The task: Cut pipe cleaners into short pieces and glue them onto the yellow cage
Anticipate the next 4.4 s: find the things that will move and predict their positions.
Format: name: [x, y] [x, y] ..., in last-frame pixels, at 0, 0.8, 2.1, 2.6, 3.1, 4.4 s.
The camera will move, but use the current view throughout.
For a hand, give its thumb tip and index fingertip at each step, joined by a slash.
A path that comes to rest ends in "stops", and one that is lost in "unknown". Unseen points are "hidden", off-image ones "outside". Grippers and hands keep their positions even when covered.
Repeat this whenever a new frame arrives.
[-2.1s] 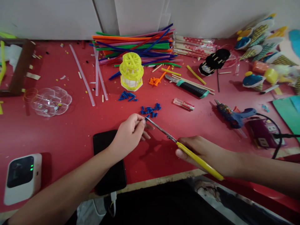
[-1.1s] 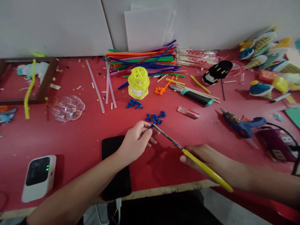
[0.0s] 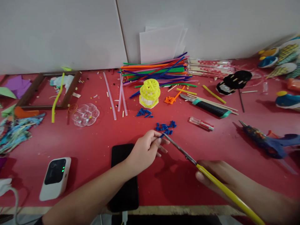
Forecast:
right hand: [189, 173]/[203, 188] [192, 173]/[209, 186] [187, 167]/[207, 183] [186, 167]/[208, 182] [193, 171]/[208, 188] [183, 173]/[205, 186]

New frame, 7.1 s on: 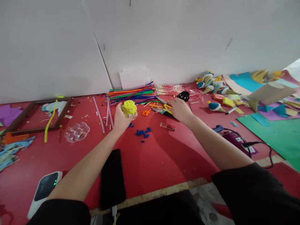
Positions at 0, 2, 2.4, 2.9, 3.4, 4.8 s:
yellow pipe cleaner cage: [129, 109] [128, 136] [132, 136] [133, 137] [133, 137] [119, 131]
blue hot glue gun: [217, 129] hidden [167, 145] [167, 146] [167, 146] [156, 152]
left hand: [135, 116]/[123, 103] [136, 143]/[123, 131] [138, 145]/[126, 129] [139, 147]/[127, 129] [139, 147]/[127, 129] [127, 136]/[115, 130]

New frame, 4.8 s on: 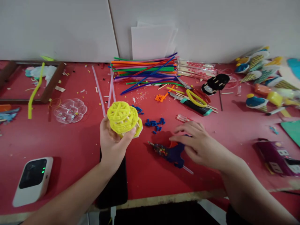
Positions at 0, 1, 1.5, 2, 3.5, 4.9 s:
yellow pipe cleaner cage: [124, 119] [139, 128] [142, 132] [140, 130] [145, 132] [146, 132]
short blue pipe cleaner piece: hidden [165, 129] [156, 140] [158, 133] [157, 141] hidden
left hand: [135, 128]/[117, 115] [148, 142]/[131, 118] [152, 149]/[135, 121] [151, 147]/[135, 121] [152, 147]/[138, 121] [153, 148]/[139, 121]
right hand: [183, 142]/[168, 142] [162, 132]/[159, 129] [154, 144]/[152, 140] [161, 136]/[160, 137] [158, 142]/[160, 145] [158, 142]/[160, 143]

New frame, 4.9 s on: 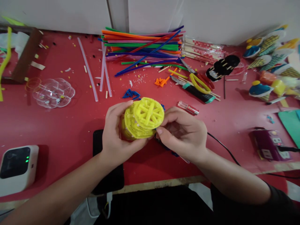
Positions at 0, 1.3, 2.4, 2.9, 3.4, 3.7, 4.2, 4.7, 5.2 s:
yellow pipe cleaner cage: [143, 119] [143, 118] [119, 101] [126, 108] [133, 107] [138, 111] stops
blue hot glue gun: [171, 149] [171, 149] [171, 149] [178, 144] [187, 139] [194, 134] [192, 135] stops
short blue pipe cleaner piece: hidden hidden [110, 94] [128, 119] [135, 118] [140, 123] stops
left hand: [150, 136]/[134, 106] [150, 137]/[133, 105] [107, 102]/[114, 94] [143, 126]/[117, 101] [144, 124]/[127, 104] [148, 127]/[130, 104] [147, 128]/[131, 101] [144, 129]/[130, 101] [142, 128]/[126, 100]
right hand: [157, 130]/[159, 131] [157, 129]/[160, 132] [188, 142]/[172, 129] unknown

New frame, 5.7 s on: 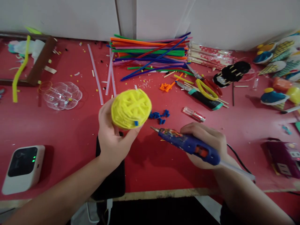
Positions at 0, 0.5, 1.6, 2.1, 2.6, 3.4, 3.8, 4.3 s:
yellow pipe cleaner cage: [134, 111] [124, 105] [131, 112] [132, 112] [145, 118] [159, 124] stops
blue hot glue gun: [188, 144] [168, 152] stops
short blue pipe cleaner piece: [137, 123] [127, 116] [134, 125] [135, 125] [149, 133] [163, 140] stops
short blue pipe cleaner piece: hidden hidden hidden [168, 113] [176, 131] hidden hidden hidden
right hand: [185, 149]/[180, 139] [182, 131]/[174, 129] [163, 121]/[161, 124] [173, 115]/[167, 115] [174, 133]/[175, 133] [171, 137]/[175, 139] [170, 138]/[174, 139] [170, 139]/[177, 140]

